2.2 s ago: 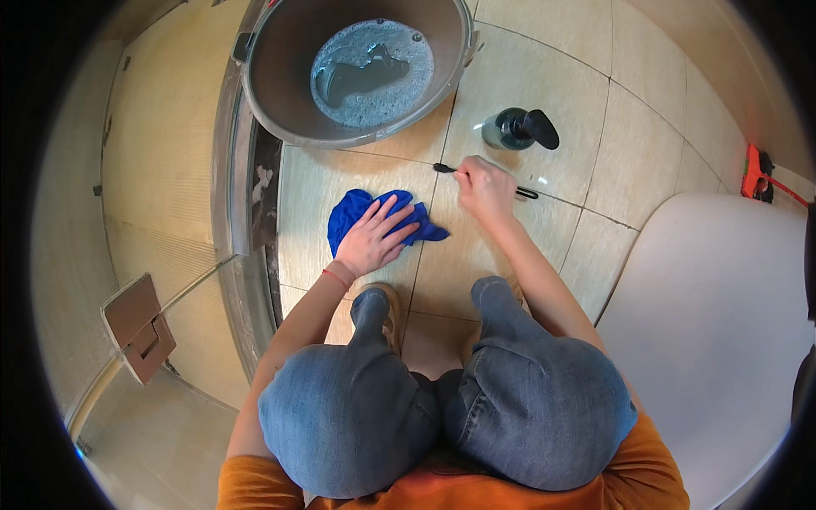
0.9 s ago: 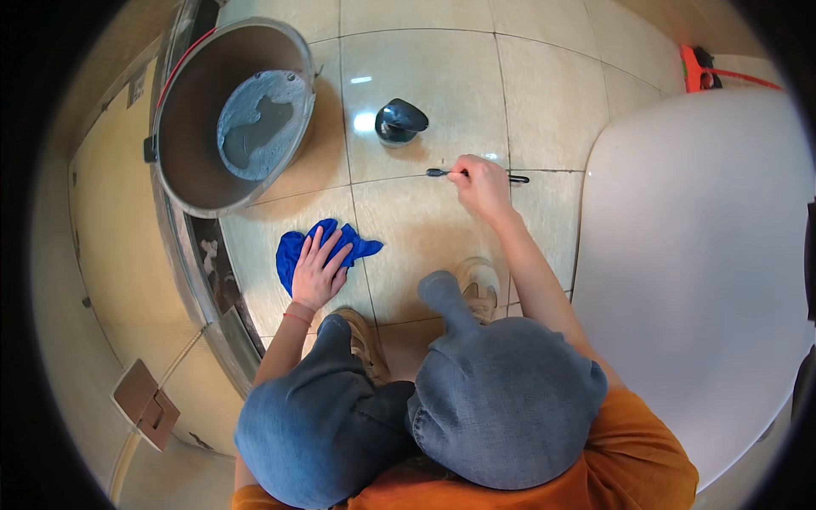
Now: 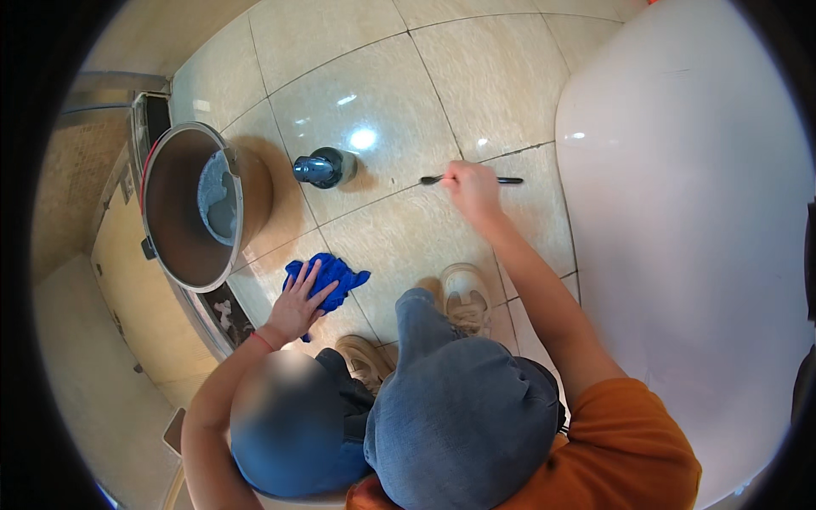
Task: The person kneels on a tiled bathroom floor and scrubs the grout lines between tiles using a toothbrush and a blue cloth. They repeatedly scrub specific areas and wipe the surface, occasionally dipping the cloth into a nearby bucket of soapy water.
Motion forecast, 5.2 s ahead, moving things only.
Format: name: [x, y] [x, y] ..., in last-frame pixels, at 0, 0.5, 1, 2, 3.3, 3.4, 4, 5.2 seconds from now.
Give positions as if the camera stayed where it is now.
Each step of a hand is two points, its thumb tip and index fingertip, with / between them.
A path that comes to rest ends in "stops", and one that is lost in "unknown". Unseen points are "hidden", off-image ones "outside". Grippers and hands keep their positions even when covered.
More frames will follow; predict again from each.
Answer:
blue cloth: [324, 280] [370, 249] [398, 231] hidden [394, 200] [395, 199] [396, 195] hidden
black toothbrush: [472, 180] [464, 215] [471, 219] [495, 222] [499, 273] [498, 278] [499, 278] [496, 270]
left hand: [323, 315]/[337, 282] [393, 267]/[396, 234] [425, 244]/[424, 210] unknown
right hand: [448, 179]/[455, 181] [460, 202]/[443, 183] [462, 206]/[446, 187] [480, 204]/[469, 184] [495, 266]/[491, 264] [495, 271]/[490, 272] [496, 271]/[495, 278] [498, 273]/[497, 277]

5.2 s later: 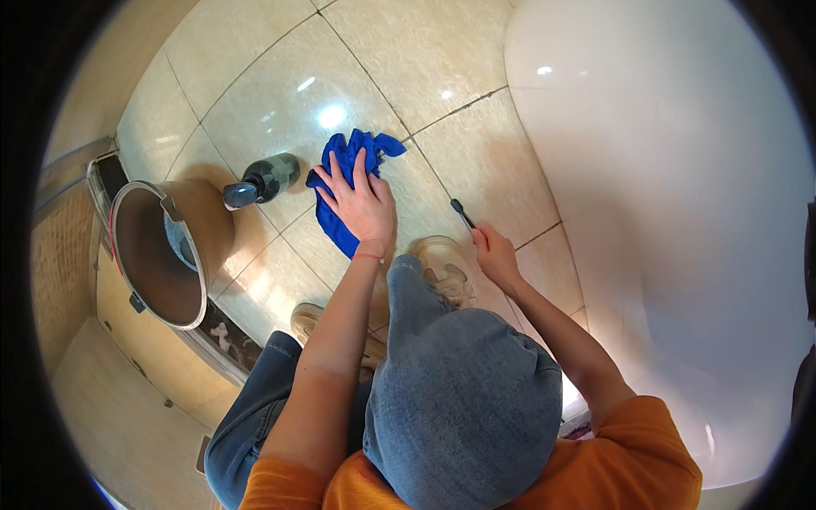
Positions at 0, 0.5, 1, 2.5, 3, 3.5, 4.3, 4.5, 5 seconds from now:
blue cloth: hidden [353, 172] [464, 218] [504, 226] [519, 255] [335, 300] [218, 191] [228, 189] [208, 202]
black toothbrush: [474, 232] [455, 198] [541, 210] [513, 239] [519, 261] [464, 252] [190, 213] [186, 212] [217, 136]
right hand: [476, 235]/[477, 239] [455, 197]/[456, 216] [537, 215]/[527, 230] [507, 263]/[512, 235] [490, 268]/[524, 260] [309, 277]/[280, 248] [228, 220]/[236, 195] [226, 218]/[234, 194] [257, 142]/[264, 121]

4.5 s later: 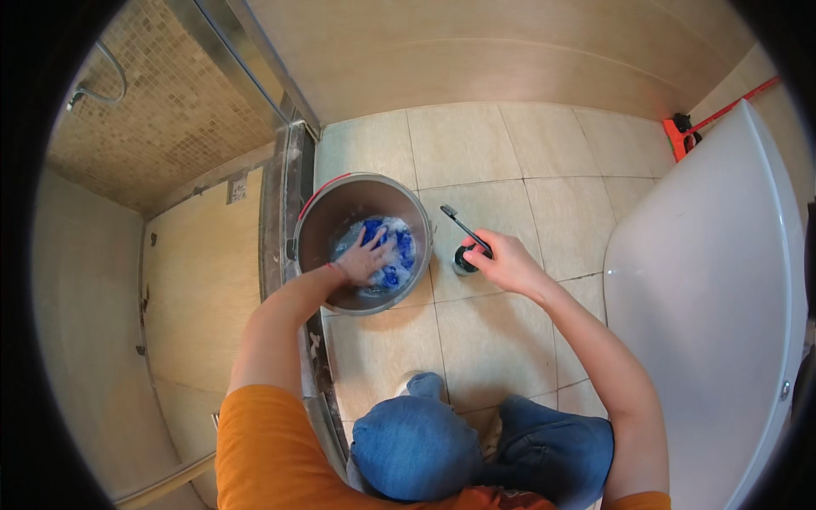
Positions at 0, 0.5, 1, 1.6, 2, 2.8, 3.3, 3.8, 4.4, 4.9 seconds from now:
blue cloth: [386, 249] [388, 242] [381, 245] [387, 254] [364, 242] [376, 305] [379, 315] [366, 318] [372, 319] [392, 311]
black toothbrush: [469, 231] [501, 212] [521, 271] [510, 280] stops
left hand: [377, 280]/[389, 246] [375, 224]/[376, 218] [371, 233]/[370, 229] [384, 245]/[379, 243] [345, 220]/[352, 218] [345, 299]/[361, 293] [362, 318]/[366, 318] [345, 300]/[373, 305] [360, 307]/[375, 304] [379, 308]/[389, 312]
right hand: [465, 256]/[469, 248] [493, 232]/[500, 224] [519, 276]/[521, 272] [502, 219]/[497, 210] [381, 324]/[397, 301] [411, 305]/[414, 301] [400, 313]/[394, 308] [354, 322]/[361, 319] [363, 283]/[374, 280] [415, 333]/[413, 321]

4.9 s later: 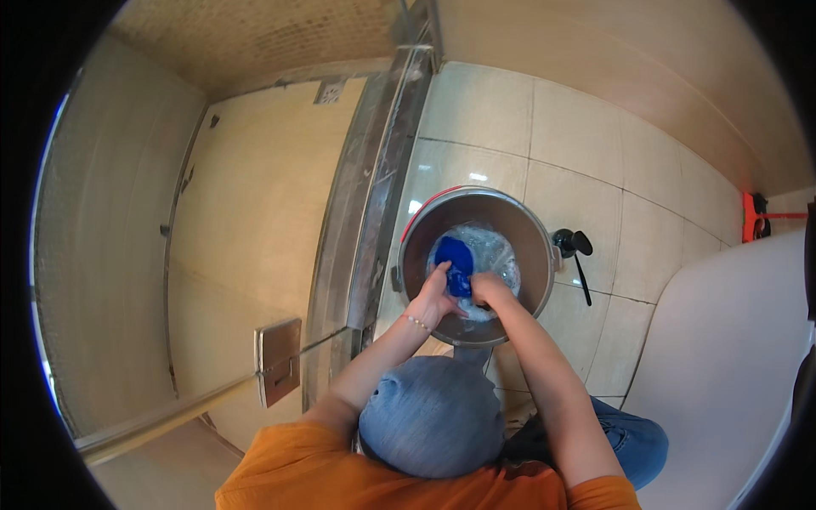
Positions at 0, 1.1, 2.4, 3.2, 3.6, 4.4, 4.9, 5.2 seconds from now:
blue cloth: [455, 265] [460, 255] [466, 243] [463, 261] [461, 257] [455, 273] [444, 270] [458, 256]
left hand: [447, 259]/[451, 266] [444, 258]/[449, 262] [475, 240]/[454, 215] [469, 242]/[468, 221] [463, 239]/[462, 230] [444, 247]/[448, 245] [430, 245]/[435, 248] [443, 223]/[465, 229]
right hand: [470, 294]/[469, 282] [473, 268]/[473, 249] [468, 233]/[471, 217] [453, 287]/[452, 252] [441, 287]/[449, 263] [465, 271]/[463, 253] [456, 263]/[454, 251] [460, 277]/[463, 253]

